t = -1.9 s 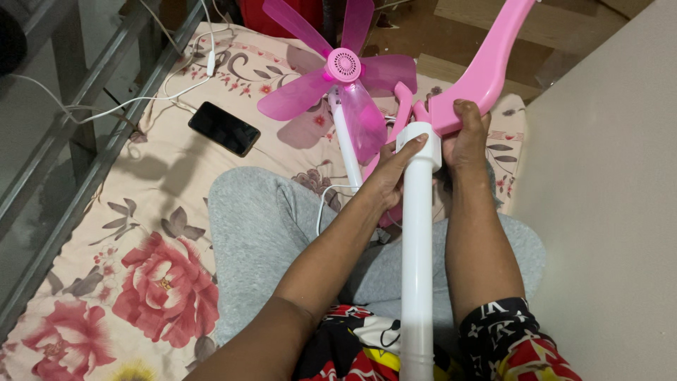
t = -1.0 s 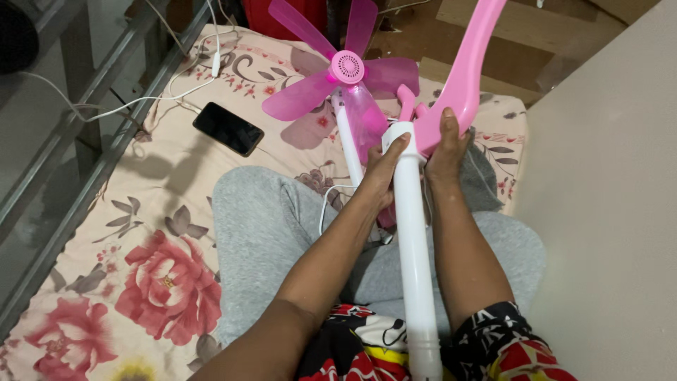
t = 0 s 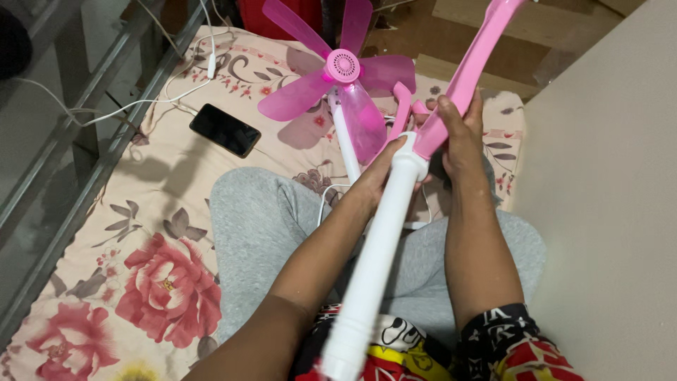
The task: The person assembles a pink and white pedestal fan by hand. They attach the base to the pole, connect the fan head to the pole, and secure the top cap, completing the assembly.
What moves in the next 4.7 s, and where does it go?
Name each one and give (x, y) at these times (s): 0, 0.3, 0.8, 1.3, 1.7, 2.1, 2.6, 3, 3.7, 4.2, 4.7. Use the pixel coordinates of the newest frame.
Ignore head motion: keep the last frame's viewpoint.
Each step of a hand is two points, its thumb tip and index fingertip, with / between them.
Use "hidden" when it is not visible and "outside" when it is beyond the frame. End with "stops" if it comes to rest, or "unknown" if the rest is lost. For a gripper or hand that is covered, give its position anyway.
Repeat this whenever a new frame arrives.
white fan pole: (378, 251) (371, 246) (347, 209) (346, 212) (349, 224) (355, 226) (360, 235) (370, 249) (381, 253) (394, 244) (424, 250)
curved pink base leg: (465, 79) (507, 81) (504, 81) (498, 82) (484, 86) (496, 82) (495, 86) (488, 90) (464, 89) (456, 82) (447, 68)
left hand: (402, 135)/(421, 147) (404, 133)/(428, 145) (401, 137)/(425, 148) (400, 139)/(422, 149) (403, 142)/(424, 152) (402, 144)/(423, 153) (404, 141)/(424, 150) (407, 139)/(426, 149) (393, 140)/(414, 145) (389, 131)/(411, 138) (407, 128)/(392, 111)
right hand: (446, 103)/(467, 84) (473, 94)/(517, 84) (468, 97)/(507, 93) (466, 98)/(503, 91) (468, 103)/(480, 94) (467, 104)/(499, 92) (468, 105)/(496, 93) (474, 106)/(477, 100) (452, 114)/(442, 109) (432, 115)/(420, 108) (412, 119)/(425, 105)

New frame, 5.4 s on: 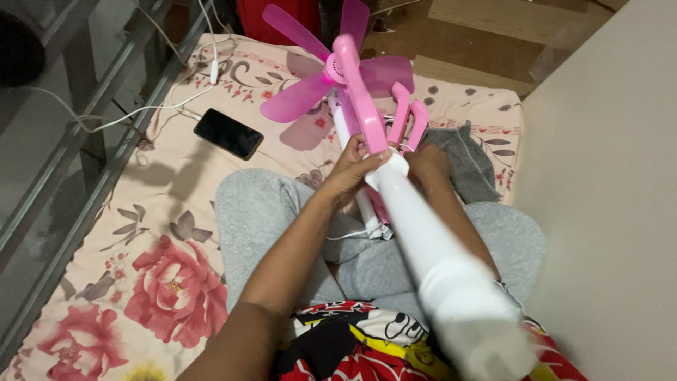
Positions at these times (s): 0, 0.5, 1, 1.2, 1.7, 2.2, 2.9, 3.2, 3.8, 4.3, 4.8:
white fan pole: (428, 243) (541, 141) (499, 44) (461, 21) (433, 10) (430, 8) (429, 11) (426, 14) (390, 27) (403, 26) (459, 40)
curved pink base leg: (360, 93) (332, 130) (340, 130) (344, 138) (337, 136) (336, 135) (336, 134) (334, 134) (321, 131) (322, 139) (339, 142)
curved pink base leg: (417, 127) (415, 127) (442, 118) (448, 116) (440, 171) (449, 157) (465, 157) (419, 182) (395, 192) stops
left hand: (386, 153)/(376, 139) (398, 152)/(382, 144) (408, 119)/(384, 138) (401, 110)/(381, 137) (385, 103)/(382, 130) (389, 93)/(398, 96) (386, 91)/(396, 92) (384, 91)/(397, 95) (361, 93)/(375, 92) (367, 100)/(384, 103) (392, 127)/(387, 141)
right hand: (412, 154)/(419, 155) (406, 139)/(394, 136) (419, 132)/(418, 124) (421, 152)/(427, 152) (434, 135)/(430, 150) (454, 115)/(429, 143) (468, 134)/(468, 133) (411, 172)/(427, 139) (371, 158)/(371, 143) (420, 120)/(419, 113) (411, 113)/(420, 103)

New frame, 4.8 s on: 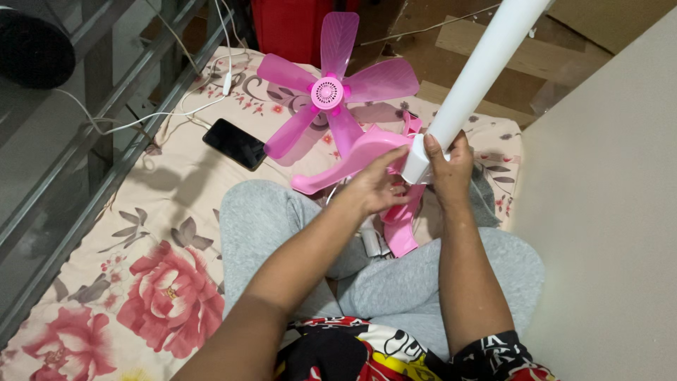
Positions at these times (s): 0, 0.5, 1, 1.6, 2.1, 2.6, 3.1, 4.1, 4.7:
white fan pole: (478, 72) (494, 66) (491, 63) (496, 62) (486, 66) (478, 72) (534, 82) (532, 81) (469, 56)
curved pink base leg: (351, 159) (364, 145) (355, 143) (360, 133) (358, 138) (359, 142) (369, 160) (393, 160) (369, 203)
pink five-blade fan head: (327, 92) (327, 92) (327, 92) (335, 81) (336, 90) (336, 95) (310, 95) (290, 105) (290, 105)
left hand: (405, 149)/(397, 161) (348, 142)/(359, 152) (340, 128)/(339, 123) (347, 120)/(341, 133) (349, 116)/(346, 128) (342, 129)/(340, 134) (317, 125)/(313, 132) (399, 165)/(397, 139) (423, 150)/(409, 111)
right hand: (426, 137)/(435, 129) (431, 135)/(442, 124) (421, 135)/(431, 125) (422, 133)/(435, 119) (422, 132)/(432, 122) (418, 135)/(428, 124) (435, 145)/(449, 129) (444, 138)/(462, 103) (431, 114)/(445, 87)

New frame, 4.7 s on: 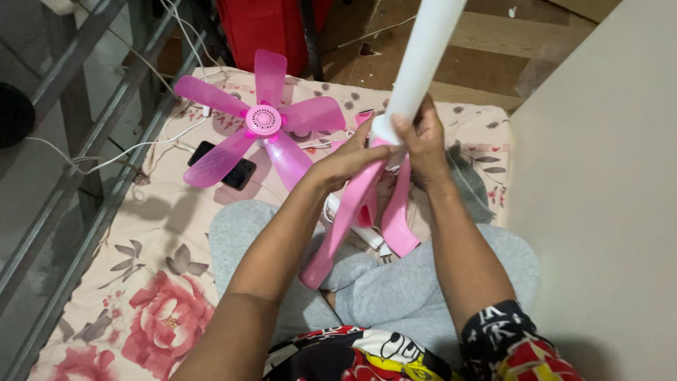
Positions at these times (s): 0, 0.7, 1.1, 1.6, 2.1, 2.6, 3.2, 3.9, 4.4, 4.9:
white fan pole: (425, 53) (377, 59) (374, 57) (371, 54) (344, 59) (327, 40) (325, 37) (329, 36) (332, 23) (307, 12)
curved pink base leg: (347, 212) (334, 229) (337, 231) (351, 220) (359, 224) (357, 198) (358, 193) (361, 194) (368, 187) (367, 186)
curved pink base leg: (367, 206) (368, 200) (418, 217) (470, 146) (462, 122) (452, 132) (444, 133) (446, 123) (460, 118) (454, 117)
left hand: (393, 152)/(378, 114) (367, 152)/(353, 139) (367, 150)/(353, 139) (371, 143)/(350, 123) (366, 145)/(344, 129) (362, 129)/(348, 107) (375, 112)/(352, 103) (381, 115)/(360, 104) (392, 112)/(375, 94) (388, 118)/(376, 97)
right hand: (395, 116)/(406, 87) (369, 202)/(375, 171) (436, 197)/(429, 193) (469, 193)/(454, 183) (418, 139)/(412, 127) (412, 148)/(416, 141) (413, 148)/(416, 146) (434, 120)/(410, 120) (471, 100)/(425, 109) (462, 103)/(424, 112)

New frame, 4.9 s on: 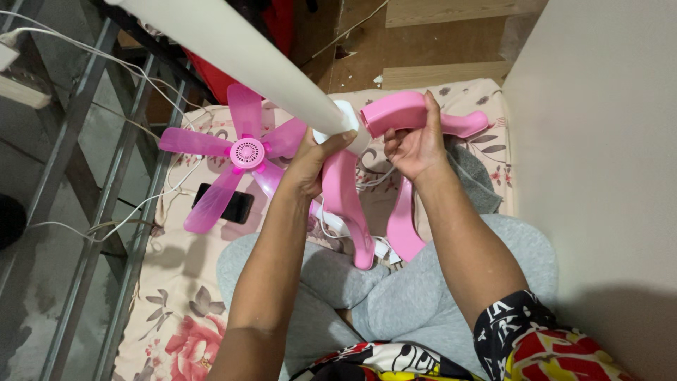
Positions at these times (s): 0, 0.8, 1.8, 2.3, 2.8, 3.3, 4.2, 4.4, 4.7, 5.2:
white fan pole: (238, 51) (207, 50) (224, 48) (249, 48) (248, 49) (250, 50) (310, 64) (344, 64) (357, 63) (361, 63)
curved pink base leg: (348, 206) (347, 202) (350, 202) (350, 204) (351, 205) (350, 204) (348, 187) (357, 181) (361, 185) (365, 178)
curved pink base leg: (423, 114) (435, 113) (445, 110) (436, 110) (438, 112) (438, 115) (448, 114) (425, 145) (353, 175) (353, 175)
left hand: (351, 135)/(338, 111) (346, 133)/(338, 108) (350, 132)/(343, 108) (354, 133)/(338, 110) (357, 133)/(343, 110) (354, 132)/(340, 111) (351, 108)/(327, 87) (367, 103)/(339, 76) (373, 102)/(347, 78) (324, 128)/(317, 113)
right hand: (433, 92)/(398, 108) (433, 98)/(401, 114) (436, 99)/(402, 115) (435, 97)/(400, 113) (438, 97)/(405, 112) (436, 99)/(403, 114) (413, 129)/(439, 134) (411, 156)/(434, 150) (382, 151)/(399, 117) (363, 174)/(383, 110)

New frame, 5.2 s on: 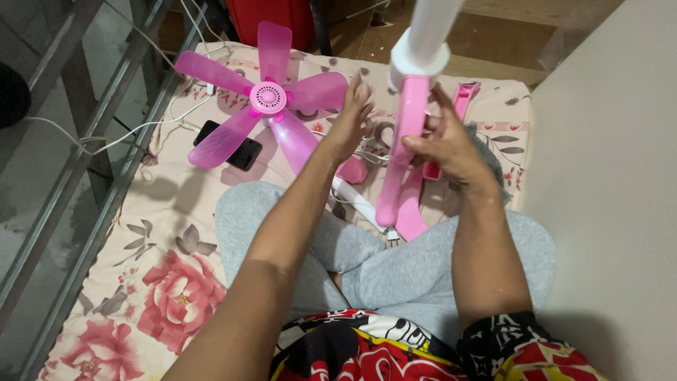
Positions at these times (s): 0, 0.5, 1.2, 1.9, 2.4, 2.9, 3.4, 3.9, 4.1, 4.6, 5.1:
white fan pole: (432, 26) (427, 18) (432, 20) (444, 25) (424, 21) (423, 11) (416, 8) (404, 5) (391, 4) (317, 9) (362, 6)
curved pink base leg: (402, 148) (408, 151) (412, 152) (416, 143) (405, 151) (402, 155) (401, 157) (387, 158) (374, 160) (361, 155) (371, 143)
curved pink base leg: (410, 201) (410, 201) (410, 201) (410, 201) (410, 201) (410, 201) (410, 201) (410, 201) (410, 201) (410, 201) (397, 207)
white fan power cord: (376, 153) (366, 141) (308, 99) (324, 118) (322, 119) (318, 122) (323, 114) (312, 111) (315, 115) (312, 124) (312, 124)
small pink cap: (352, 169) (352, 169) (352, 169) (369, 173) (357, 158) (357, 158) (357, 158) (357, 158) (357, 158) hidden hidden
left hand: (363, 92)/(356, 78) (378, 157)/(377, 148) (305, 90)/(298, 93) (378, 202)/(379, 168) (373, 194)/(371, 190) (374, 209)/(372, 199) (367, 140)/(366, 139) (290, 108)/(282, 96) (308, 126)/(287, 108) (363, 117)/(364, 108) (386, 114)/(379, 93)
right hand: (405, 142)/(435, 84) (408, 143)/(435, 81) (414, 144)/(442, 79) (419, 133)/(452, 73) (405, 143)/(437, 81) (401, 145)/(433, 87) (402, 145)/(428, 84) (386, 141)/(416, 85) (375, 141)/(408, 90) (387, 129)/(396, 103) (383, 172)/(397, 145)

